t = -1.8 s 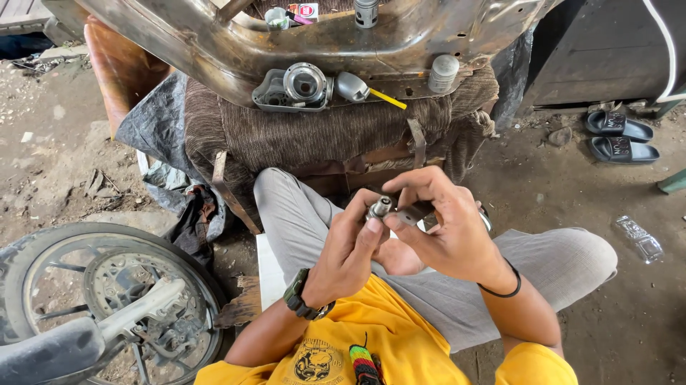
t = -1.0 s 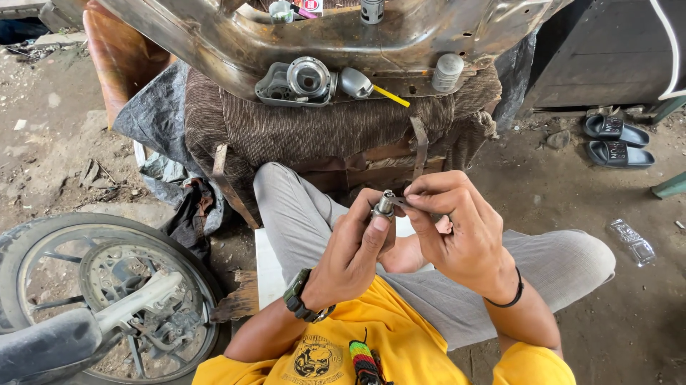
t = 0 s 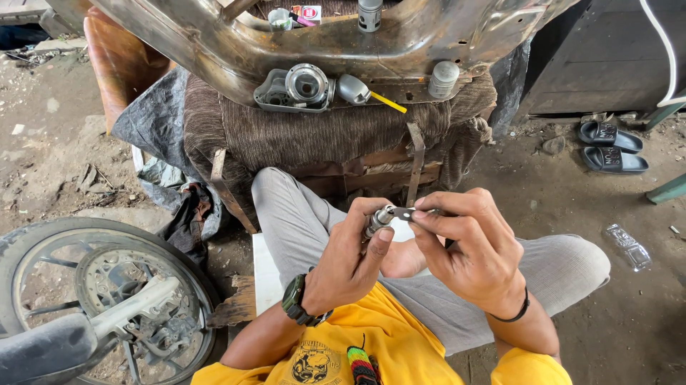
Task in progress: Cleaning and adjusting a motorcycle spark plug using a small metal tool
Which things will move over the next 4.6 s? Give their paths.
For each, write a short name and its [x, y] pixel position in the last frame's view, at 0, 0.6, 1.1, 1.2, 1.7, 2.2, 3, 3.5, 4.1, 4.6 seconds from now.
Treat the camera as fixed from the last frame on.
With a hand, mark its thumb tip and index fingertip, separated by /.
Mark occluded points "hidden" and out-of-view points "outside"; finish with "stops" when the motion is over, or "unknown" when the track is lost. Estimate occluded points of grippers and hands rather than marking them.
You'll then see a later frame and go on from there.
spark plug: [381, 218] [382, 222] [383, 223] [383, 221] [385, 223] [387, 224] [388, 230] [384, 225] [387, 229] [384, 234]
small dark metal blade: [408, 214] [404, 222] [403, 222] [403, 222] [412, 227] [408, 224] [412, 225] [404, 223] [405, 226] [410, 233]
left hand: [385, 230]/[396, 209] [385, 233]/[399, 212] [385, 234]/[396, 215] [383, 234]/[395, 215] [382, 232]/[401, 213] [384, 233]/[404, 215] [384, 239]/[402, 219] [381, 234]/[400, 219] [384, 237]/[400, 220] [390, 243]/[395, 227]
right hand: [412, 212]/[418, 217] [411, 222]/[411, 223] [411, 220]/[411, 222] [412, 221]/[412, 223] [423, 227]/[426, 225] [417, 221]/[418, 225] [418, 223]/[419, 223] [410, 220]/[414, 221] [415, 224]/[414, 228] [416, 235]/[426, 232]

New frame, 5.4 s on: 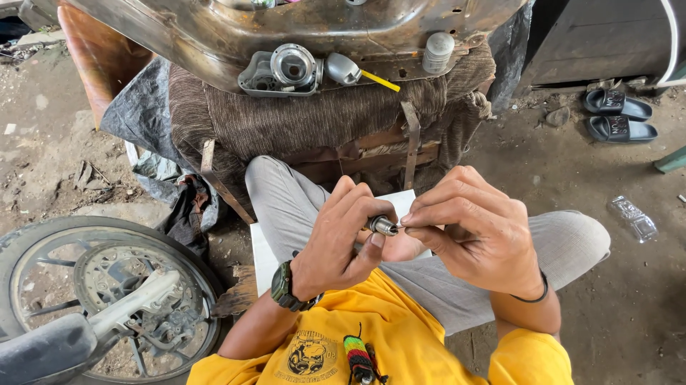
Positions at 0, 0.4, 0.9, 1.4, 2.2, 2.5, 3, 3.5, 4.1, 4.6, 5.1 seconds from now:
spark plug: [381, 225] [373, 215] [361, 212] [369, 219] [366, 207] [360, 206] [350, 201] [365, 204] [370, 207] stops
small dark metal blade: [403, 226] [397, 213] [398, 214] [390, 215] [415, 213] [408, 198] [404, 189] [385, 205] [395, 207] [394, 211] [392, 203]
left hand: [385, 233]/[392, 213] [377, 228]/[385, 208] [359, 218]/[380, 218] [365, 226]/[387, 226] [363, 215]/[386, 212] [354, 210]/[381, 211] [343, 195]/[370, 198] [356, 206]/[376, 212] [368, 219]/[384, 206] [372, 215]/[373, 197] [378, 219]/[370, 200]
right hand: [405, 229]/[417, 225] [401, 220]/[413, 220] [406, 219]/[410, 211] [399, 216]/[403, 211] [413, 216]/[421, 206] [414, 201]/[424, 191] [406, 198]/[418, 188] [389, 210]/[391, 201] [395, 209]/[400, 201] [396, 214]/[399, 206] [396, 208]/[404, 201]

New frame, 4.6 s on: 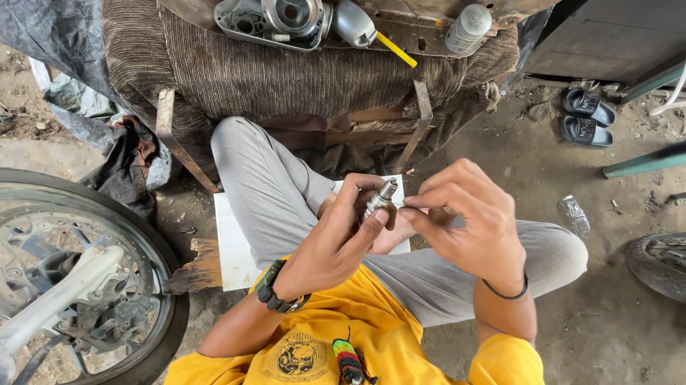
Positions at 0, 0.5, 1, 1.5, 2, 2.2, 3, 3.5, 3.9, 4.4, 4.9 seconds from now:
spark plug: [378, 200] [376, 204] [373, 202] [378, 199] [372, 199] [371, 197] [379, 205] [344, 173] [324, 152] [316, 149] [306, 165]
small dark metal blade: [407, 206] [406, 196] [417, 184] [413, 195] [402, 200] [408, 198] [405, 200] [399, 45] hidden hidden hidden
left hand: [385, 213]/[385, 187] [389, 216]/[380, 189] [378, 209]/[378, 189] [368, 206]/[383, 197] [357, 203]/[382, 193] [357, 204]/[378, 193] [368, 208]/[379, 195] [336, 174]/[360, 181] [325, 159]/[341, 158] [320, 155]/[335, 149] [309, 169]/[324, 160]
right hand: [408, 210]/[416, 203] [409, 201]/[421, 197] [414, 186]/[425, 192] [407, 196]/[418, 200] [398, 201]/[408, 199] [406, 198]/[409, 192] [379, 211]/[376, 190] [412, 50]/[401, 48] [409, 15]/[405, 10] [393, 36]/[396, 20] [392, 33]/[400, 21]

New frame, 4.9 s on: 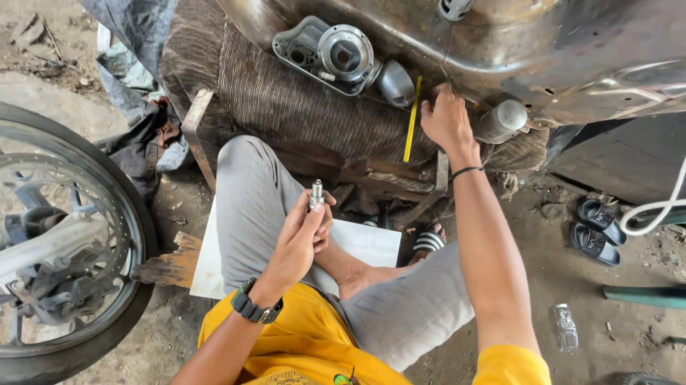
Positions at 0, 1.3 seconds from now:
spark plug: [316, 198] [291, 256]
thin yellow strip tool: [413, 119] [312, 272]
left hand: [318, 203]/[333, 198] [293, 274]/[311, 256]
right hand: [427, 101]/[437, 93] [314, 255]/[335, 247]

